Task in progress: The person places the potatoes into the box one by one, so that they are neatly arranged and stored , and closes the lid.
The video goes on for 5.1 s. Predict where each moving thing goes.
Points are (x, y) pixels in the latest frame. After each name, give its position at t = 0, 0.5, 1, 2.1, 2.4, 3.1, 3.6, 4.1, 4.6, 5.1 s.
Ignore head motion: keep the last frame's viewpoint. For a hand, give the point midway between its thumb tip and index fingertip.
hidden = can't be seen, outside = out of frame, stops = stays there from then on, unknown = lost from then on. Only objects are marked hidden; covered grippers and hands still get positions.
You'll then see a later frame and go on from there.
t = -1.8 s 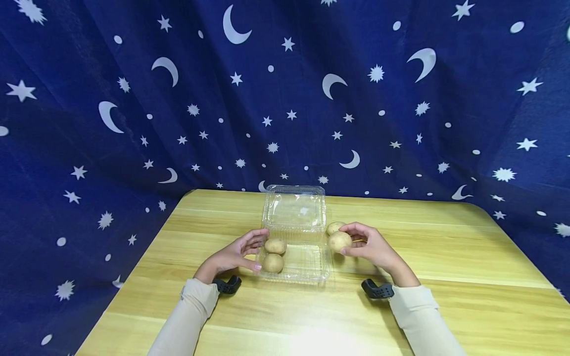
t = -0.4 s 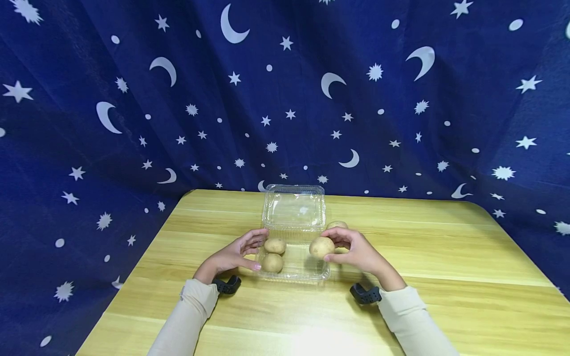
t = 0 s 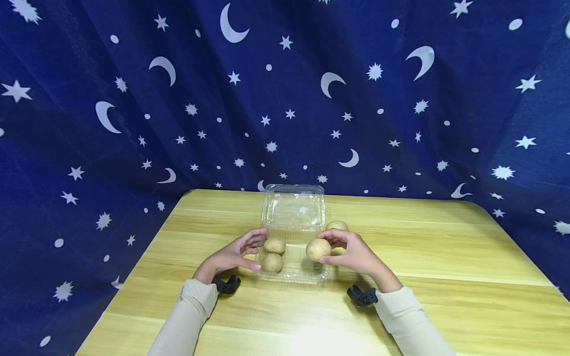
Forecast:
round potato: (318, 250) (313, 253) (309, 254) (297, 260) (295, 260) stops
right hand: (325, 252) (320, 255) (316, 257) (304, 261) (302, 263) (301, 266) (300, 266) (303, 263) (304, 267) (305, 262)

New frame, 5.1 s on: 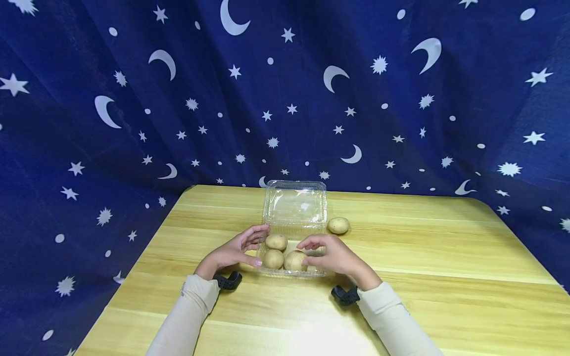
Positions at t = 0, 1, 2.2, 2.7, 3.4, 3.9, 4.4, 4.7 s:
right hand: (306, 259) (323, 234) (351, 223) (350, 224) (349, 226) (349, 228) (351, 231) (352, 233)

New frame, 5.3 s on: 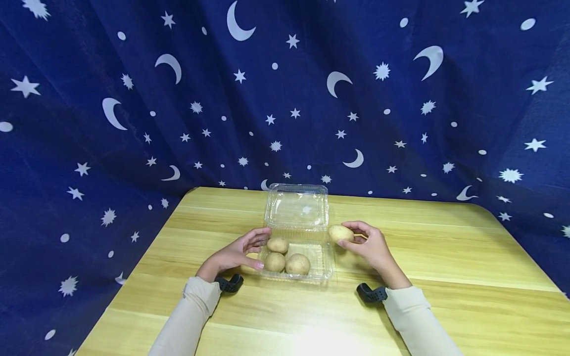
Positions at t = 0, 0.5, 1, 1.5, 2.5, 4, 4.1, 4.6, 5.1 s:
oval potato: (340, 234) (332, 237) (324, 238) (315, 241) (303, 242) stops
right hand: (349, 236) (340, 238) (331, 240) (323, 242) (310, 244) (311, 244) (311, 244) (314, 244) (319, 240)

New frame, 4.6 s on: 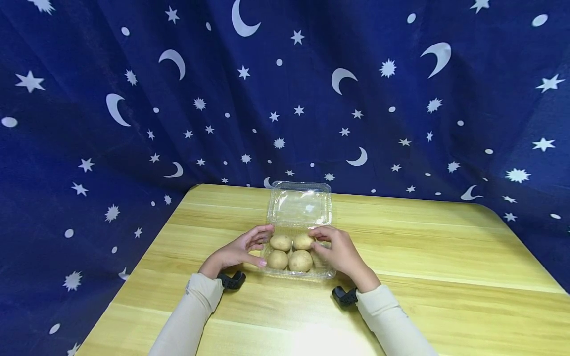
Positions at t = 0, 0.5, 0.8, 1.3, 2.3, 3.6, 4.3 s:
right hand: (317, 242) (322, 239) (326, 235) (332, 232) (339, 230) (337, 233) (336, 234)

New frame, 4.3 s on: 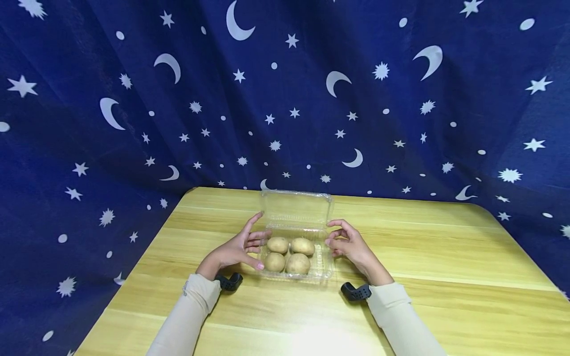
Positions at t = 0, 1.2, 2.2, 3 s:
left hand: (268, 238) (262, 226) (268, 238) (270, 247)
right hand: (333, 235) (339, 225) (333, 243) (331, 250)

